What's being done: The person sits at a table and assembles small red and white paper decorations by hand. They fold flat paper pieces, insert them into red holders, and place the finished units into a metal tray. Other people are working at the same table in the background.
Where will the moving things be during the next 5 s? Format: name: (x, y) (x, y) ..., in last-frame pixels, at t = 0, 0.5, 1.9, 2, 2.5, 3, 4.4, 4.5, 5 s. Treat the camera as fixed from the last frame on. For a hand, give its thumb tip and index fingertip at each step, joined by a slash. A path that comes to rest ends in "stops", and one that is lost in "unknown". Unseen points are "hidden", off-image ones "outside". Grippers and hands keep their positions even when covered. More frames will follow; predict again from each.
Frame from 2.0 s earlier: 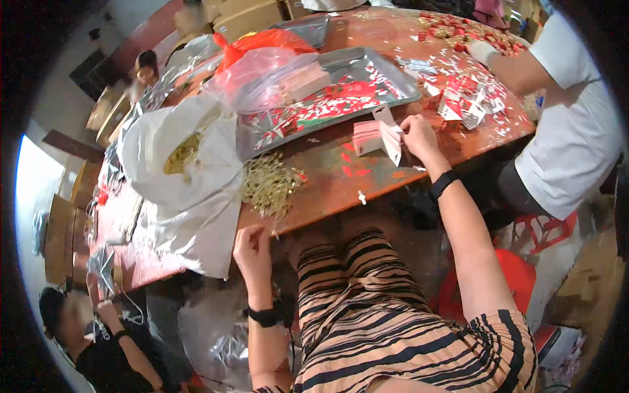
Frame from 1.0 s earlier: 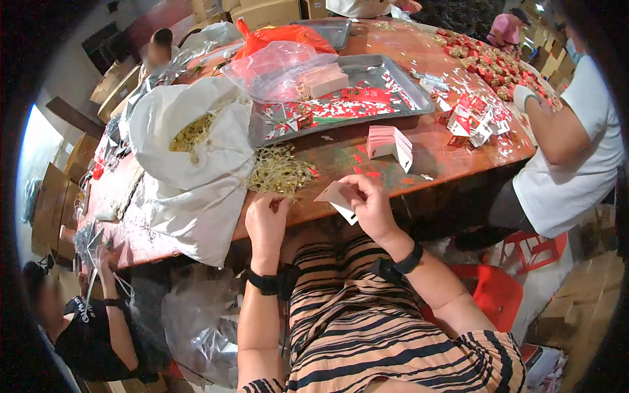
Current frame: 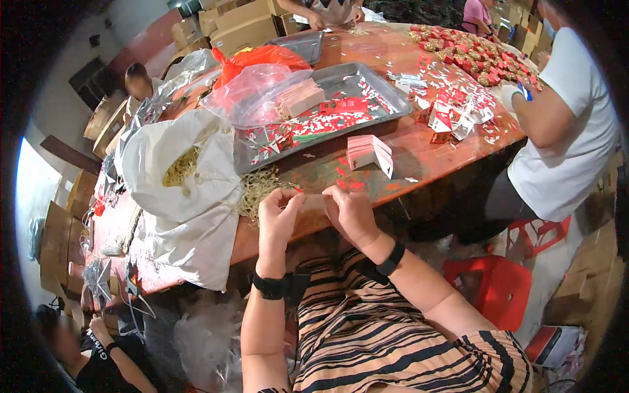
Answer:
red and white folded paper card: (314, 203) (316, 215) (314, 204) (312, 204) (315, 191) (343, 200) (422, 138) stops
left hand: (299, 194)/(299, 200) (300, 189)/(301, 195) (302, 196)/(309, 196) (300, 198)/(308, 200) (309, 202)/(321, 209) (337, 210)/(341, 215) (324, 200)/(313, 192) stops
right hand: (329, 198)/(329, 194) (324, 207)/(327, 206) (328, 193)/(320, 191) (332, 193)/(320, 188) (326, 209)/(323, 202) (350, 205)/(351, 207) (416, 148)/(420, 133) stops

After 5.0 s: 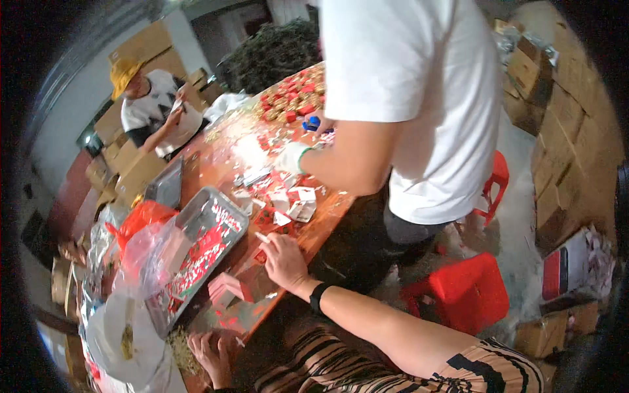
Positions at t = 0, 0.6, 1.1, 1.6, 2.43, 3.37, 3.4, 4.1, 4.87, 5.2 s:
red and white folded paper card: hidden hidden hidden (241, 286) (236, 288) (241, 289) (241, 290) (221, 305) (192, 309) (189, 308)
thin gold string loop: hidden hidden hidden hidden hidden (222, 375) (223, 375) (199, 318) stops
left hand: (222, 340)/(211, 337) (228, 338)/(214, 334) (190, 360)/(175, 351) (215, 348)/(194, 324) (196, 346)/(197, 336) (218, 373)/(214, 370) (218, 374)/(214, 370) (196, 321)/(198, 322) stops
right hand: (267, 258)/(264, 246) (296, 256)/(292, 246) (265, 297)/(256, 292) (249, 293)/(243, 281) (241, 283)/(240, 279) (253, 296)/(259, 299) (253, 297)/(259, 299) (233, 307)/(239, 309) (202, 317)/(205, 318) (198, 319)/(203, 317)

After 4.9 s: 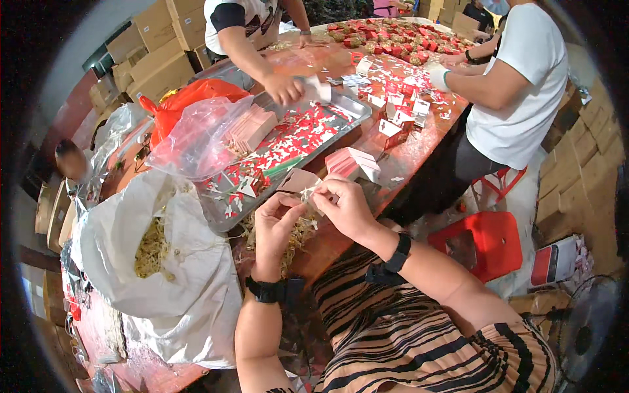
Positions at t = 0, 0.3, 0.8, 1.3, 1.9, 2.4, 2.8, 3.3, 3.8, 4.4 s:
red and white folded paper card: (301, 183) (298, 181) (298, 188) (303, 177) (318, 201) (314, 223) (312, 199) (314, 207) (296, 202) (308, 200)
thin gold string loop: (307, 196) (304, 196) (300, 202) (306, 197) (298, 204) (295, 218) hidden hidden hidden hidden
left hand: (303, 207)/(300, 207) (298, 205)/(296, 206) (304, 206)/(303, 206) (304, 205)/(305, 207) (284, 197)/(289, 196) (291, 199)/(297, 196) (301, 211)/(306, 191) (311, 217)/(310, 206) (295, 218)/(302, 207) (306, 218)/(306, 206)
right hand: (315, 194)/(318, 196) (311, 194)/(316, 194) (306, 198)/(318, 198) (312, 190)/(321, 190) (321, 201)/(330, 210) (317, 222)/(329, 228) (316, 200)/(326, 210) (311, 201)/(319, 210) (305, 204)/(304, 197) (315, 201)/(312, 198)

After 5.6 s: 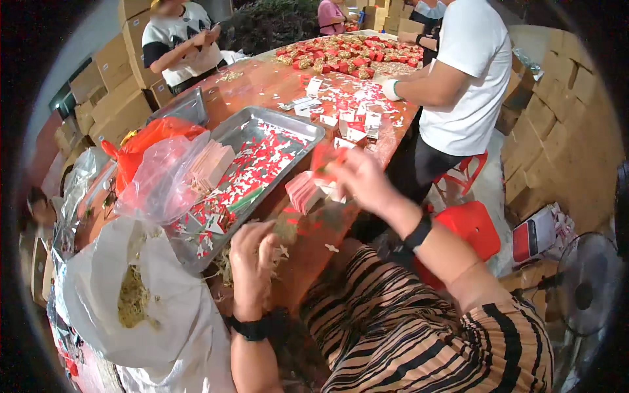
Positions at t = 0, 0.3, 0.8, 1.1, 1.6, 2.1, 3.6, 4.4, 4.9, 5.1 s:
red and white folded paper card: (328, 162) (351, 151) (335, 155) stops
red and white folded paper card: hidden hidden (333, 184) (334, 184) (332, 181) (332, 184) (250, 212) (260, 215) (273, 209) (267, 219)
thin gold string loop: hidden hidden hidden hidden hidden (273, 240) (266, 232) (265, 230) (255, 230) (250, 225)
left hand: (275, 235)/(274, 228) (251, 226)/(250, 222) (283, 263)/(276, 256) (271, 245)/(268, 244) (283, 258)/(275, 250) (267, 238)/(265, 240) (258, 230)/(262, 232) (255, 232)/(255, 232) (240, 227)/(242, 228) (240, 227)/(240, 227)
right hand: (330, 170)/(327, 170) (369, 151)/(365, 144) (339, 188)/(353, 181) (340, 189)/(351, 186) (344, 190)/(354, 189) (343, 179)/(342, 176) (278, 225)/(272, 219) (278, 222)/(285, 221) (293, 214)/(293, 210) (289, 227)/(286, 225)

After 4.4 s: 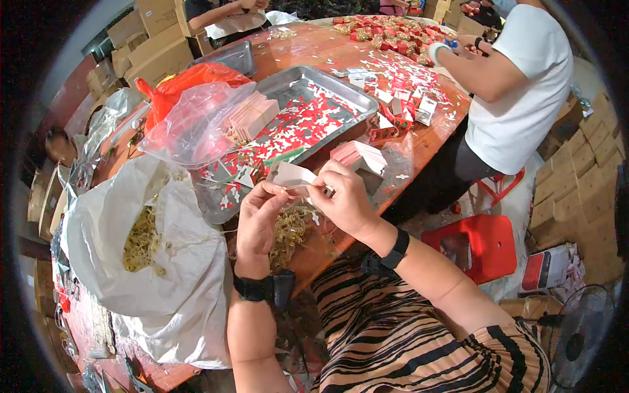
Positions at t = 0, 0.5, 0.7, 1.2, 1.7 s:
red and white folded paper card: (293, 177) (309, 173) (299, 182) (302, 197) (306, 207)
thin gold string loop: (296, 194) (284, 192) (280, 186) (283, 181) (286, 186)
left hand: (285, 194)/(285, 194) (268, 186)/(271, 187) (269, 186)/(269, 186) (280, 189)/(279, 174) (285, 196)/(284, 183)
right hand: (311, 187)/(318, 188) (329, 182)/(330, 178) (322, 195)/(319, 192) (321, 208)/(314, 210) (323, 221)/(320, 224)

